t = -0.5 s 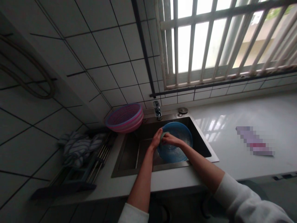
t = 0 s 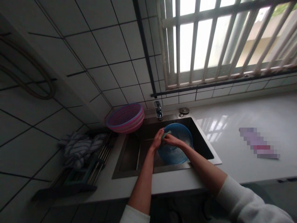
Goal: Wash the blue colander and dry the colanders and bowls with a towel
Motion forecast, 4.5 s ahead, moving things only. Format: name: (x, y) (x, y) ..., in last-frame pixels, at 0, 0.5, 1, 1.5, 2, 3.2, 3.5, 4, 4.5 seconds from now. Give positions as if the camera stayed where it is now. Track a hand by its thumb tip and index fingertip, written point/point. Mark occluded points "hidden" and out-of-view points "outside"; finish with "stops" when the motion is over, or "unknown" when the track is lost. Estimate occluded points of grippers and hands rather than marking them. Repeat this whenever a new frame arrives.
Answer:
green dishcloth: (165, 135) (164, 136) (166, 134) (166, 134) (167, 130) (173, 127) (165, 139) (163, 139) (171, 128)
left hand: (163, 130)/(165, 128) (162, 129)/(165, 127) (163, 130)/(165, 128) (163, 130)/(165, 129) (169, 139)/(166, 127) (167, 134)/(166, 130) (165, 133)/(164, 129) (164, 132)/(165, 128) (168, 135)/(166, 128)
right hand: (162, 139)/(162, 140) (162, 140)/(162, 142) (163, 137)/(163, 138) (162, 138)/(162, 140) (165, 132)/(164, 134) (168, 131)/(167, 131) (163, 142)/(163, 143) (162, 140)/(162, 141) (169, 128)/(167, 130)

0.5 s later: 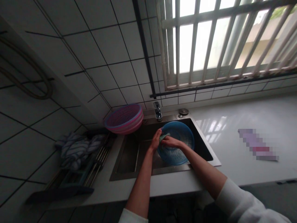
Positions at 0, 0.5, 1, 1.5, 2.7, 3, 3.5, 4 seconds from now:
green dishcloth: (164, 137) (166, 135) (166, 134) (167, 131) (173, 127) (165, 140) (163, 140) (170, 129)
left hand: (162, 130)/(165, 128) (162, 131)/(164, 129) (163, 131)/(165, 130) (169, 140)/(165, 128) (167, 134)/(166, 130) (165, 134)/(163, 129) (164, 133)/(165, 129) (167, 135)/(166, 128)
right hand: (161, 141)/(161, 143) (162, 138)/(162, 139) (161, 139)/(162, 140) (164, 133)/(164, 135) (168, 131)/(166, 132) (163, 143)/(163, 144) (161, 141)/(161, 142) (168, 129)/(167, 130)

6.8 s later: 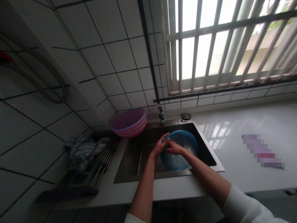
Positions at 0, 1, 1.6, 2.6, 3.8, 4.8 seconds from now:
green dishcloth: (166, 142) (171, 135) (177, 130) (172, 133) (166, 143) (167, 140)
right hand: (166, 148)/(164, 148) (167, 139)/(165, 139) (170, 132)/(169, 133) (168, 137)/(167, 137) (165, 145)/(165, 146) (166, 137)/(166, 138)

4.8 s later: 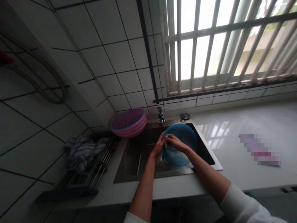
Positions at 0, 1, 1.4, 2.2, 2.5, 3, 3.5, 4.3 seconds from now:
green dishcloth: (167, 140) (164, 146) (165, 143) (174, 132) (164, 145) (164, 145) (166, 144) (172, 133)
right hand: (166, 136)/(165, 137) (163, 146)/(163, 148) (164, 146)/(164, 146) (171, 132)/(170, 133) (162, 145)/(164, 148) (163, 145)/(164, 148) (165, 144)/(165, 146) (169, 134)/(168, 137)

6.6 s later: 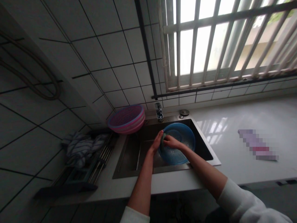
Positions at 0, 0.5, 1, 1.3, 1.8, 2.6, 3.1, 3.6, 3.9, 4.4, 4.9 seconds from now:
blue plastic colander: (177, 144) (178, 144) (177, 142) (177, 140) (179, 143) (178, 142) (176, 142) (176, 136) (181, 142) (179, 142) (178, 142)
green dishcloth: (163, 139) (163, 141) (163, 138) (165, 134) (170, 129) (163, 138) (165, 133) (163, 140) (172, 128) (165, 134) (163, 140)
right hand: (162, 140)/(163, 142) (163, 143)/(163, 144) (162, 138)/(163, 140) (164, 136)/(164, 139) (167, 130)/(166, 132) (163, 141)/(163, 142) (165, 131)/(164, 133) (162, 142)/(163, 143) (166, 130)/(167, 132) (165, 138)/(165, 137) (164, 143)/(163, 143)

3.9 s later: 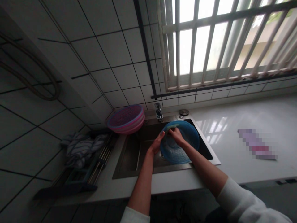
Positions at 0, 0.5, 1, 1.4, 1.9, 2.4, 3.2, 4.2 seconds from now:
green dishcloth: (172, 128) (165, 134) (162, 140) (162, 141) (162, 140) (163, 139) (170, 131) (169, 131)
left hand: (164, 132)/(168, 130) (162, 131)/(165, 130) (161, 131)/(165, 130) (158, 129)/(167, 135) (160, 130)/(167, 134) (160, 130)/(166, 134) (163, 131)/(165, 131) (163, 132)/(165, 129)
right hand: (166, 130)/(166, 132) (164, 137)/(165, 137) (163, 143)/(163, 143) (162, 145)/(162, 145) (162, 141)/(162, 142) (161, 142)/(161, 142) (167, 132)/(167, 133) (166, 131)/(165, 132)

